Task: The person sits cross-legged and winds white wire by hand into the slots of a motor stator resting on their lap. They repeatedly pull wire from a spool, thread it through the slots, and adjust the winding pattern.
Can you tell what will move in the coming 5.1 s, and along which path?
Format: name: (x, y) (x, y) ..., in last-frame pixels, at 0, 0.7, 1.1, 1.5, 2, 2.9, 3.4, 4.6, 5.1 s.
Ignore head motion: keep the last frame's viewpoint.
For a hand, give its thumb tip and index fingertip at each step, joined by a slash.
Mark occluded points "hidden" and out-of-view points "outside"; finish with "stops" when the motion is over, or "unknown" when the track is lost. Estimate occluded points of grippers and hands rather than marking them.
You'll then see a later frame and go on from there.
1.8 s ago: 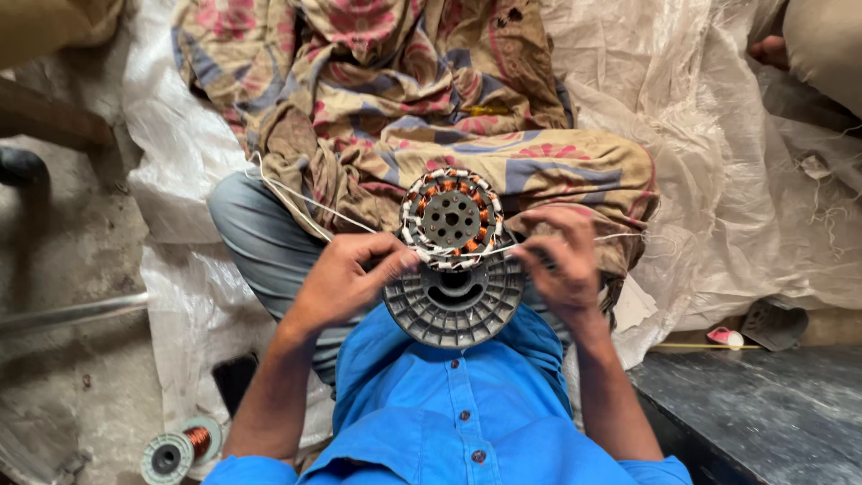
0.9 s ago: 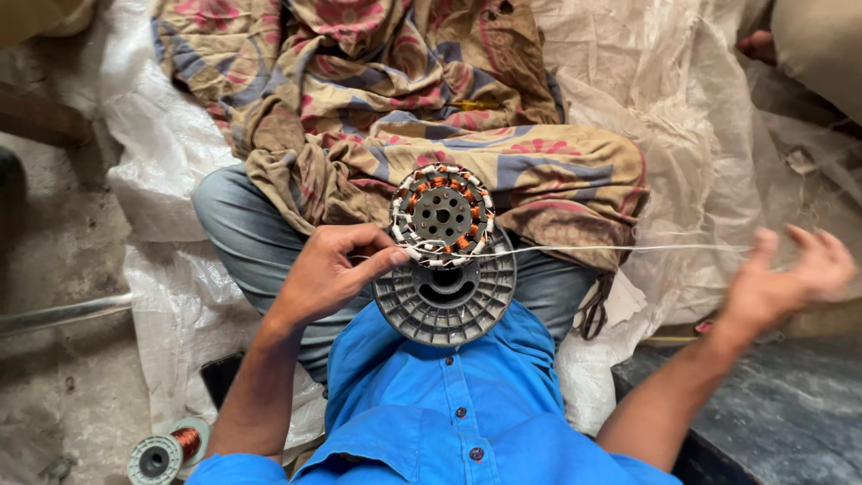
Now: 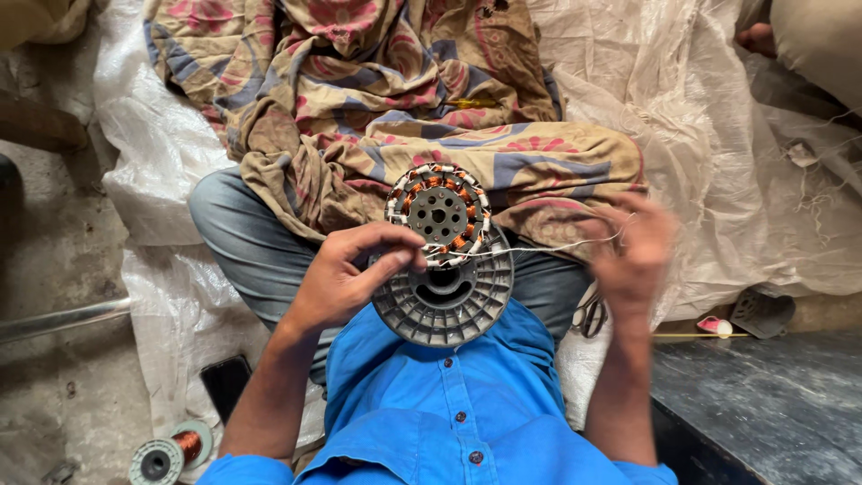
white string: (519, 249) (513, 246) (435, 246) (418, 220) (462, 251) (516, 368) (457, 305) (478, 323) (461, 312)
left hand: (407, 255)/(421, 244) (397, 227)/(399, 199) (422, 269)/(423, 242) (427, 271)/(436, 244) (435, 272)/(434, 239) (440, 276)/(438, 245) (438, 272)/(438, 243) (455, 337)/(448, 324) (464, 345)/(458, 288)
right hand: (585, 226)/(601, 214) (444, 281)/(442, 270) (444, 283)/(435, 267) (434, 230)/(435, 217) (480, 274)/(490, 250) (457, 278)/(468, 268) (468, 322)/(466, 319) (508, 324)/(510, 318) (496, 332)/(501, 324)

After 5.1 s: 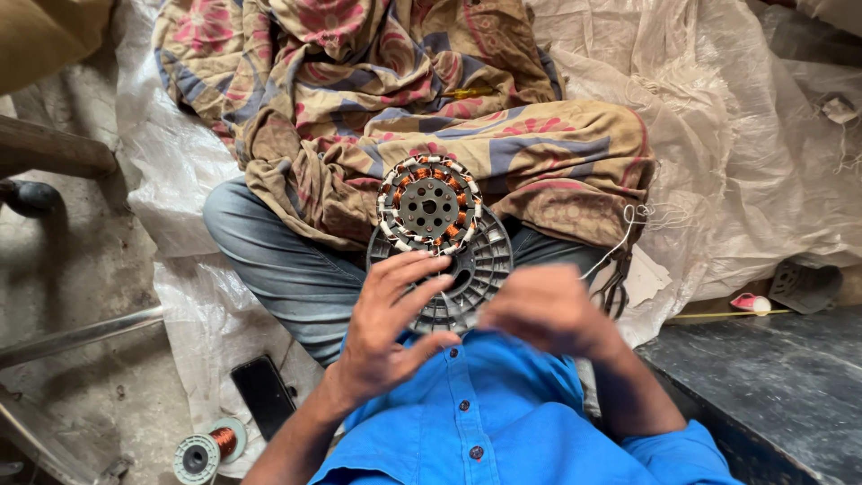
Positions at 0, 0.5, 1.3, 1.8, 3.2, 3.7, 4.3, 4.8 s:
white string: (448, 307) (462, 219) (340, 201) (304, 208) (316, 247) (365, 293) (341, 261) (284, 247)
left hand: (452, 340)/(439, 283) (304, 265)/(292, 247) (275, 223)/(190, 193) (63, 230)/(24, 206) (78, 247)/(112, 243) (371, 299)/(368, 291) (467, 398)/(439, 383) (432, 295)/(423, 269)
right hand: (489, 326)/(492, 317) (642, 179)/(639, 183) (498, 259)/(497, 258) (550, 192)/(553, 185) (545, 215)/(554, 205) (487, 272)/(488, 256) (518, 233)/(508, 215) (460, 286)/(452, 269)

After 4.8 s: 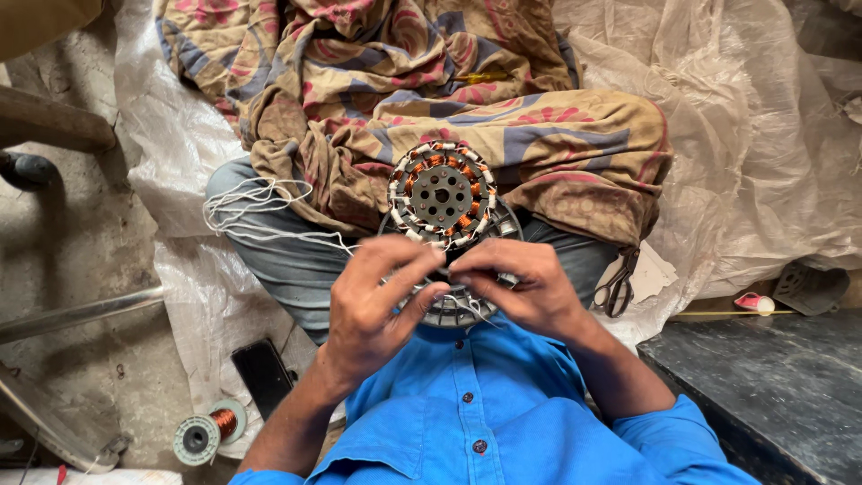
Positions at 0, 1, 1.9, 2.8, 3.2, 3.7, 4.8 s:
white string: (290, 232) (286, 231) (283, 231) (407, 272) (439, 246) (514, 224) (441, 250)
left hand: (441, 286)/(433, 260) (434, 252)/(424, 244) (458, 250)/(453, 237) (437, 281)/(448, 293) (434, 270)/(433, 266) (420, 269)/(417, 269) (436, 286)/(438, 280)
right hand: (469, 277)/(462, 260) (480, 215)/(480, 210) (451, 210)/(453, 194) (549, 289)/(537, 287) (572, 215)/(578, 194) (809, 185)/(831, 177) (572, 232)/(558, 235)

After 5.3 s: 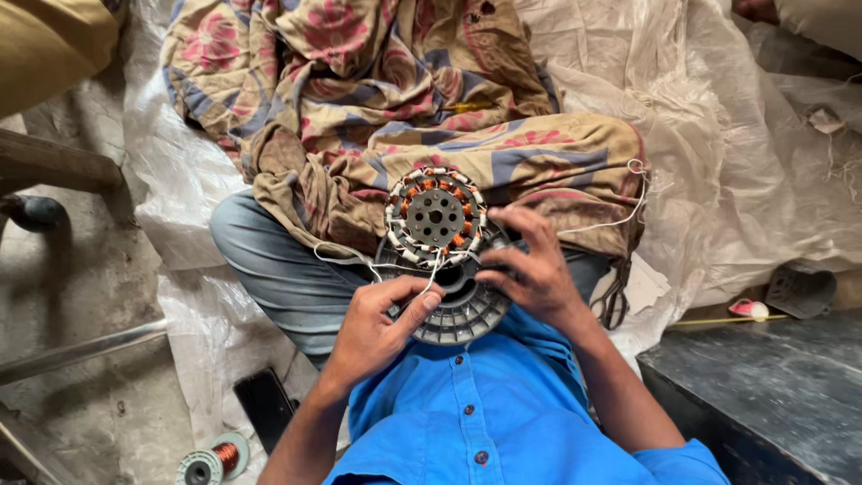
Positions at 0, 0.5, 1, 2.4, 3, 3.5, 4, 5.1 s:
white string: (442, 259) (485, 245) (519, 243) (418, 223) (446, 250) (536, 220) (545, 253) (558, 212)
left hand: (436, 298)/(439, 288) (426, 298)/(431, 290) (425, 290)/(435, 290) (429, 272)/(426, 253) (437, 274)/(434, 245) (437, 273)/(432, 243) (436, 272)/(433, 242) (436, 280)/(431, 246)
right hand: (486, 282)/(495, 260) (570, 204)/(618, 171) (725, 181)/(730, 181) (425, 227)/(427, 215) (473, 265)/(481, 251) (635, 187)/(669, 173) (461, 292)/(469, 279) (428, 235)/(424, 226)

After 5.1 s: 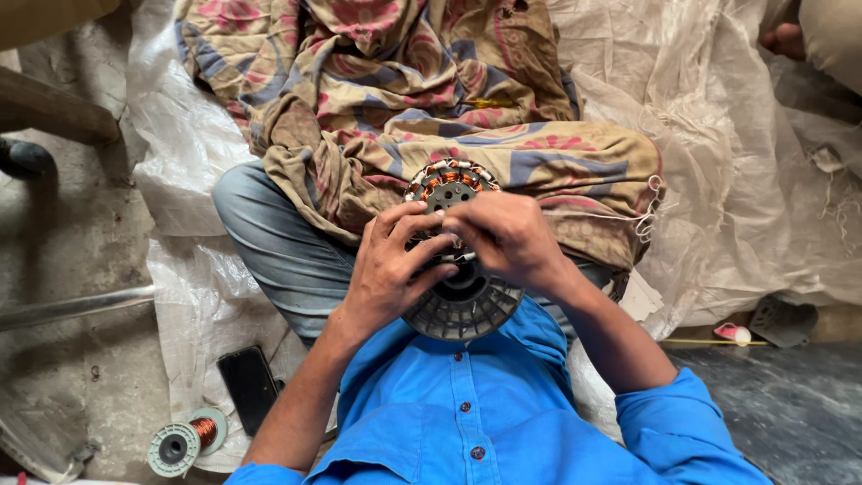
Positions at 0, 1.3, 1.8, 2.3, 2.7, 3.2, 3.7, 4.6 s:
white string: (586, 214) (409, 231) (376, 235) (327, 223) (317, 228) (353, 197) (331, 247) (323, 231)
left hand: (452, 271)/(450, 236) (167, 275)/(210, 289) (450, 368)/(458, 286) (96, 236)/outside (449, 301)/(456, 275) (388, 257)/(379, 245) (65, 218)/(95, 210) (477, 384)/(473, 364)
right hand: (451, 224)/(448, 215) (743, 161)/(735, 166) (462, 325)/(463, 309) (658, 223)/(660, 220) (500, 287)/(503, 274) (514, 264)/(520, 253) (600, 214)/(609, 204) (559, 215)/(564, 202)

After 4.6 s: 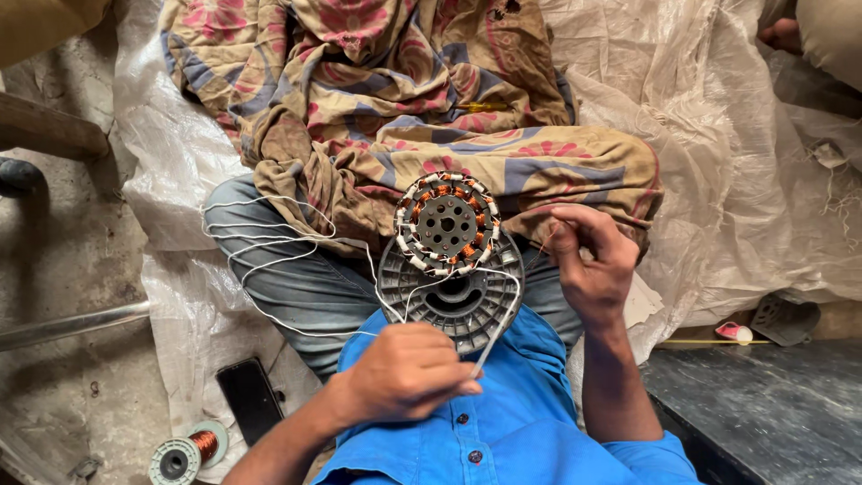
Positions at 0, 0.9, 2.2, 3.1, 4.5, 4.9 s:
white string: (317, 242) (286, 245) (279, 245) (299, 250) (509, 247) (450, 267)
left hand: (473, 393)/(468, 372) (453, 298)/(453, 279) (445, 279)/(440, 262) (482, 346)/(485, 338) (437, 298)/(439, 291) (455, 310)/(455, 300)
right hand: (553, 221)/(557, 208) (475, 280)/(477, 265) (463, 236)/(464, 227) (478, 334)/(473, 325) (806, 203)/(824, 214) (492, 278)/(501, 266)

